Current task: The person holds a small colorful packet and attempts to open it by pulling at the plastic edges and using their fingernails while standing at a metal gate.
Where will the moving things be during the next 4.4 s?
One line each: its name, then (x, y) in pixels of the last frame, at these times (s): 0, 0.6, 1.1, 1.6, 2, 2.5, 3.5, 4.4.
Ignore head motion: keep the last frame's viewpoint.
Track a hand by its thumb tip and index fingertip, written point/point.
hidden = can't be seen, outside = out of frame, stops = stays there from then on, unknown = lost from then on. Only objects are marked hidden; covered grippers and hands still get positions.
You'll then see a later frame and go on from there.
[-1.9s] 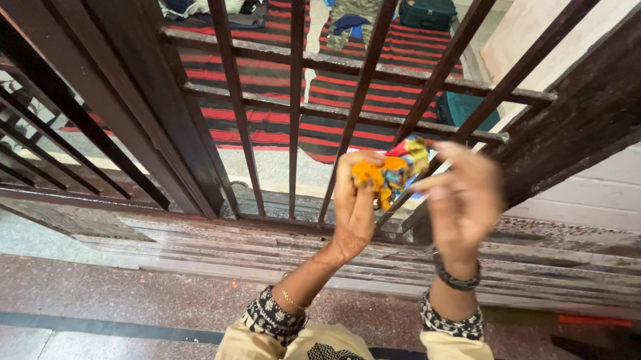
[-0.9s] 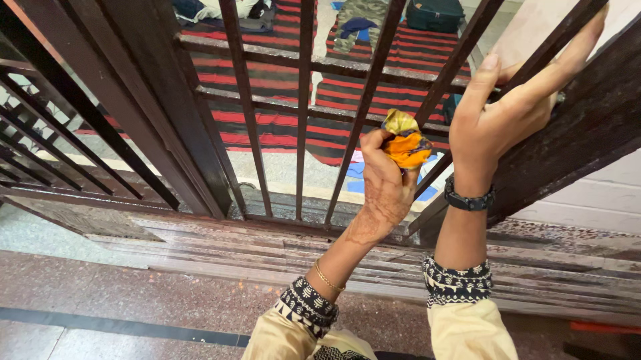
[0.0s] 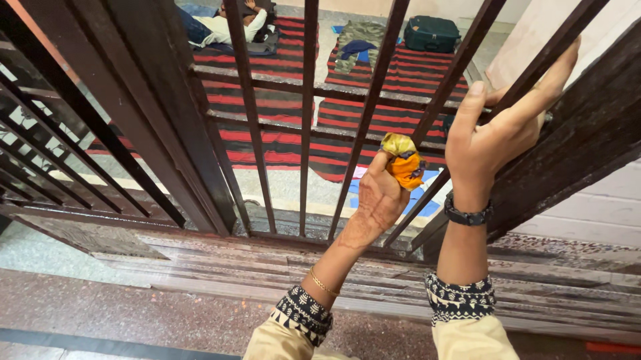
small crumpled multicolored cloth: (403, 161) (399, 154) (400, 158) (391, 181) (382, 201) (374, 210) (370, 220) (390, 190)
left hand: (416, 172)/(404, 151) (424, 162)/(404, 153) (421, 167)/(406, 154) (407, 190)/(396, 170) (395, 208)/(387, 196) (387, 217)/(378, 195) (383, 222)/(380, 217) (407, 191)/(401, 180)
right hand: (487, 101)/(559, 71) (482, 94)/(567, 61) (486, 98)/(558, 78) (489, 99)/(566, 70) (493, 110)/(561, 85) (494, 103)/(568, 84) (496, 108)/(569, 83) (492, 107)/(564, 80)

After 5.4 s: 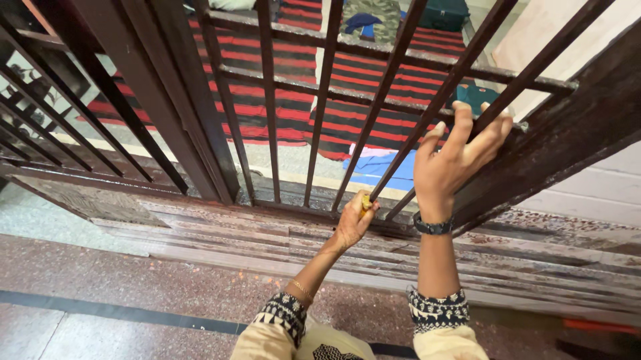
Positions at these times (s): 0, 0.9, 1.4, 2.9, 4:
small crumpled multicolored cloth: (366, 204) (369, 203) (333, 159) (361, 135) (355, 155)
left hand: (377, 205)/(372, 201) (374, 205)/(375, 196) (327, 168)/(324, 149) (382, 124)/(374, 127) (372, 146)/(365, 148)

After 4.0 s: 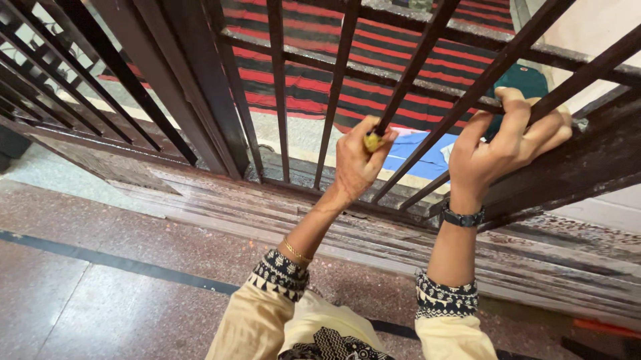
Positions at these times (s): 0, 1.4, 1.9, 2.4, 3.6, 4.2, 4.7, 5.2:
small crumpled multicolored cloth: (375, 139) (342, 128) (328, 175) (328, 117) (293, 91) (296, 107) (298, 172) (287, 109)
left hand: (396, 130)/(388, 131) (350, 112)/(343, 108) (338, 167)/(328, 164) (347, 103)/(333, 84) (304, 75)/(259, 52) (306, 92)/(271, 83) (303, 161)/(289, 154) (320, 100)/(308, 100)
right hand: (492, 120)/(499, 97) (498, 123)/(507, 103) (498, 125)/(505, 104) (497, 127)/(505, 105) (501, 121)/(511, 105) (505, 122)/(511, 109) stops

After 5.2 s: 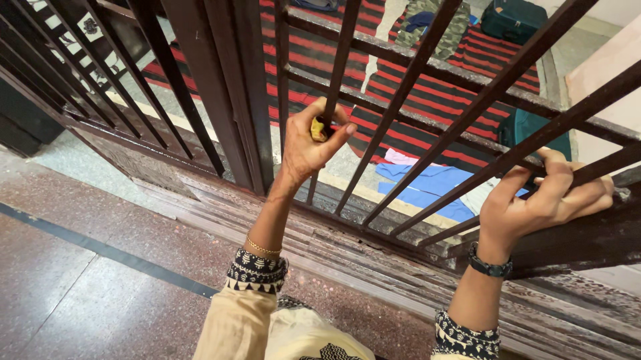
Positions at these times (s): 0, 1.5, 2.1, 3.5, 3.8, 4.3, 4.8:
small crumpled multicolored cloth: (319, 129) (328, 140) (325, 164) (291, 115) (286, 113) (288, 131) (289, 156)
left hand: (352, 125)/(340, 123) (350, 118)/(339, 114) (342, 146)/(335, 148) (306, 92)/(294, 78) (303, 99)/(309, 87) (299, 112)/(295, 97) (299, 139)/(297, 132)

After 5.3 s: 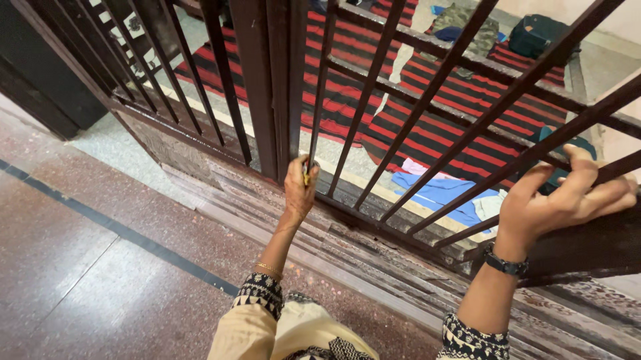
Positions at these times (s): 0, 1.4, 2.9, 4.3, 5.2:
small crumpled multicolored cloth: (306, 175) (316, 168) (330, 196) (318, 189) hidden
left hand: (316, 167)/(307, 156) (319, 158)/(305, 143) (332, 196)/(333, 176) (289, 193)/(292, 176) (318, 170)/(318, 175)
right hand: (549, 174)/(560, 162) (536, 187)/(554, 169) (537, 182)/(559, 175) (318, 206)/(317, 190) (348, 311)/(353, 297)

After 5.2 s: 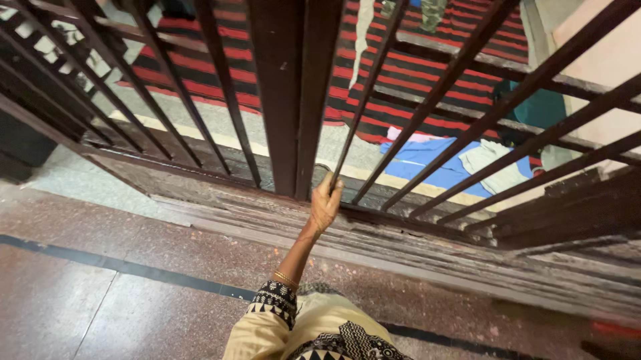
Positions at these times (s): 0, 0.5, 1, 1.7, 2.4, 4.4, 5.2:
left hand: (341, 180)/(341, 184) (349, 225)/(335, 203) (359, 192)/(357, 194) (358, 194)/(352, 183) (370, 182)/(365, 188) (371, 185)/(364, 194) (337, 170)/(355, 162)

